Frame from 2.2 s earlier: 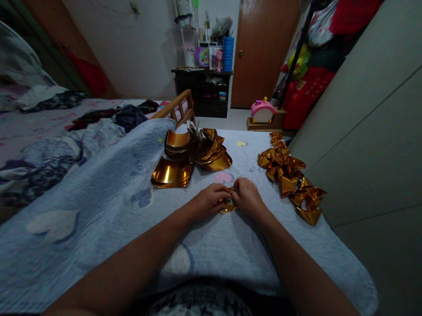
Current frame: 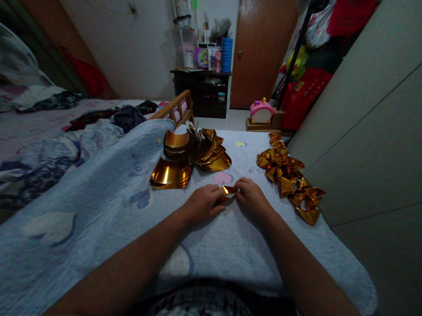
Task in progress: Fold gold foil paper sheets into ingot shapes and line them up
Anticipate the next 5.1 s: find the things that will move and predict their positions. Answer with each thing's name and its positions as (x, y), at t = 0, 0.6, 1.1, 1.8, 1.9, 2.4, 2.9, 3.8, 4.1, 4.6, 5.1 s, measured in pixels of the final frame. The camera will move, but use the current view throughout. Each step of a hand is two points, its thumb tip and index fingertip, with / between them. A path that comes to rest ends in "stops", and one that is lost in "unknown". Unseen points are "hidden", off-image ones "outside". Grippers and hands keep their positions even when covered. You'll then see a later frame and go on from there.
left hand: (222, 207)/(223, 203) (221, 203)/(222, 203) (219, 202)/(225, 201) (219, 201)/(223, 201) (219, 201)/(223, 201) (218, 201)/(221, 201) (217, 201)/(217, 202) (221, 197)/(217, 197) (221, 197)/(217, 193) (221, 196)/(222, 194) (225, 195)/(222, 200)
right hand: (238, 193)/(232, 193) (238, 193)/(232, 194) (237, 193)/(231, 195) (236, 193)/(231, 195) (236, 193)/(231, 195) (236, 194)/(231, 194) (233, 195)/(229, 197) (231, 193)/(231, 195) (230, 193)/(230, 192) (231, 194)/(230, 197) (229, 199)/(231, 200)

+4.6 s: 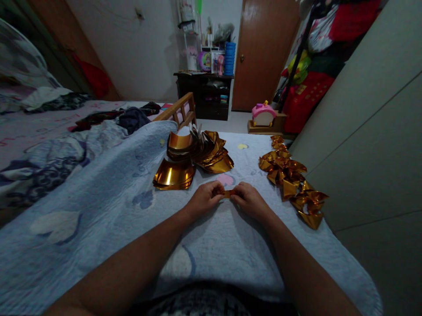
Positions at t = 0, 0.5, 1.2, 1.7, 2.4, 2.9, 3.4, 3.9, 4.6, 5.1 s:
left hand: (223, 198)/(224, 196) (227, 197)/(224, 202) (229, 202)/(223, 205) (227, 199)/(225, 200) (229, 200)/(221, 204) (225, 198)/(221, 204) (223, 188)/(220, 191) (225, 192)/(222, 199) (222, 183)/(218, 197) (222, 187)/(223, 190)
right hand: (233, 196)/(232, 199) (231, 201)/(233, 202) (231, 200)/(236, 203) (235, 197)/(238, 201) (229, 197)/(231, 202) (234, 195)/(234, 200) (237, 191)/(237, 196) (237, 189)/(236, 191) (237, 189)/(236, 192) (235, 193)/(235, 194)

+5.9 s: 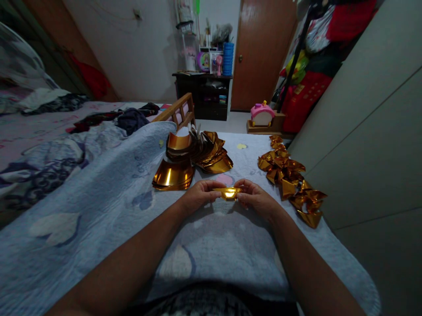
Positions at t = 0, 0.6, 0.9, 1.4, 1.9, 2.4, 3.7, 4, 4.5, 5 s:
right hand: (235, 197)/(235, 189) (236, 198)/(234, 191) (236, 197)/(235, 191) (237, 197)/(237, 193) (238, 195)/(238, 192) (240, 195)/(238, 191) (237, 196)/(238, 196) stops

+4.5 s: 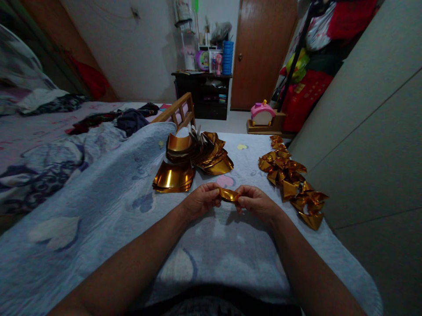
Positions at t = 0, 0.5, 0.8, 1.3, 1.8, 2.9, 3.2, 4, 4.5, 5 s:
gold foil paper ingot: (228, 195) (229, 195) (229, 196) (228, 195) (228, 195) (230, 191) (227, 190) (263, 161) (268, 161) (268, 161)
left hand: (221, 192)/(221, 192) (221, 192)/(221, 191) (222, 193)/(222, 192) (222, 192)/(222, 192) (221, 193)/(219, 192) (219, 192)/(222, 194) (216, 189)/(220, 189) (212, 186)/(217, 178) (212, 187)/(217, 182) (202, 178)/(206, 174)
right hand: (238, 201)/(237, 200) (236, 200)/(238, 199) (237, 201)/(238, 200) (237, 200)/(239, 199) (236, 199)/(237, 198) (239, 194)/(240, 194) (236, 200)/(235, 196) (259, 174)/(261, 172) (267, 170)/(276, 162) (261, 172)/(266, 166)

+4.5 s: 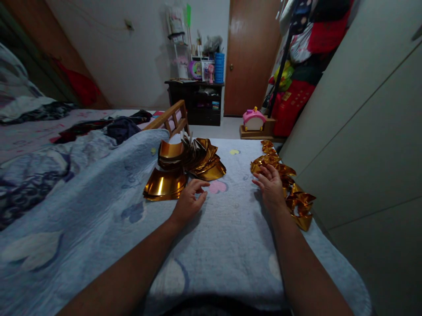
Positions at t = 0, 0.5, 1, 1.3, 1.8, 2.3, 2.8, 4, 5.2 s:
gold foil paper sheet: (166, 184) (166, 184) (165, 184) (165, 185) (167, 184) (167, 182) (167, 179) (203, 173) (220, 207)
left hand: (205, 193)/(210, 187) (195, 184)/(198, 179) (187, 184)/(183, 176) (187, 184)/(183, 181) (183, 181)/(185, 185) (187, 182)/(182, 189) (184, 176)/(182, 187) (203, 187)/(200, 191) (206, 194)/(212, 183)
right hand: (258, 173)/(267, 165) (252, 176)/(258, 170) (249, 178)/(253, 174) (245, 181)/(248, 178) (245, 183)/(247, 180) (244, 184)/(246, 180) (244, 184)/(245, 180) (241, 186)/(241, 182) (233, 193)/(232, 189)

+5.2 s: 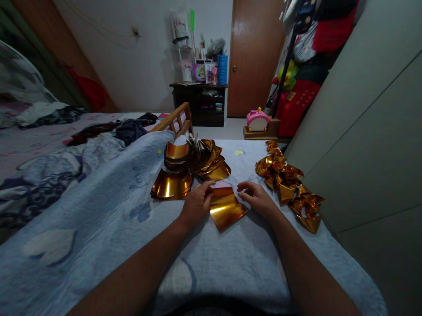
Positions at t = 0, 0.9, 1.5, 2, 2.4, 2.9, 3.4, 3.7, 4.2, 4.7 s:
gold foil paper sheet: (226, 207) (230, 198) (231, 199) (230, 203) (228, 206) (229, 208) (229, 208) (230, 206) (230, 201) (231, 201)
left hand: (211, 195)/(217, 184) (222, 201)/(224, 194) (225, 208)/(231, 201) (224, 210)/(227, 203) (219, 204)/(220, 194) (220, 207)/(220, 200) (223, 205)/(221, 198) (226, 199)/(224, 195) (226, 196)/(226, 194) (226, 197)/(227, 196)
right hand: (239, 194)/(237, 190) (240, 194)/(237, 190) (239, 201)/(237, 203) (238, 202)/(239, 204) (238, 204)/(237, 205) (238, 203)/(235, 200) (236, 203)/(234, 197) (235, 203)/(235, 204) (236, 197)/(238, 201) (237, 195)/(236, 199)

